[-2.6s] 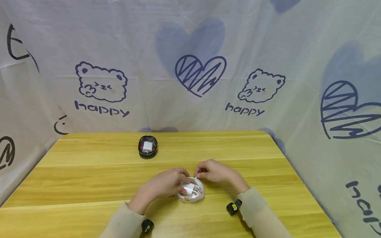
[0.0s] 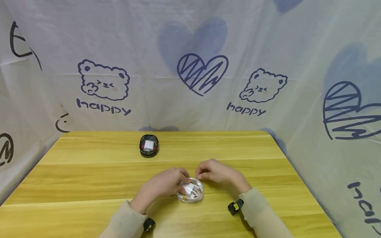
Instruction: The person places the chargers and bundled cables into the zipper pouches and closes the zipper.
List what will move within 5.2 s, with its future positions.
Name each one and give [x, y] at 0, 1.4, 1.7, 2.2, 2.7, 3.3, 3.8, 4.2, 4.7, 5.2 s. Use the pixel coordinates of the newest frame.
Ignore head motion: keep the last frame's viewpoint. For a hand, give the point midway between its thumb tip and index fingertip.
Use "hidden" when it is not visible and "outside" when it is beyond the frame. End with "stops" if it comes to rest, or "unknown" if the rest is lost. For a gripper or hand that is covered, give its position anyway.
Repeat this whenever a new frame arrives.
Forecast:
left hand: [187, 183] [190, 180] [189, 181] [189, 182] [190, 177] [184, 175] [182, 177] [177, 174] [179, 176] [190, 178]

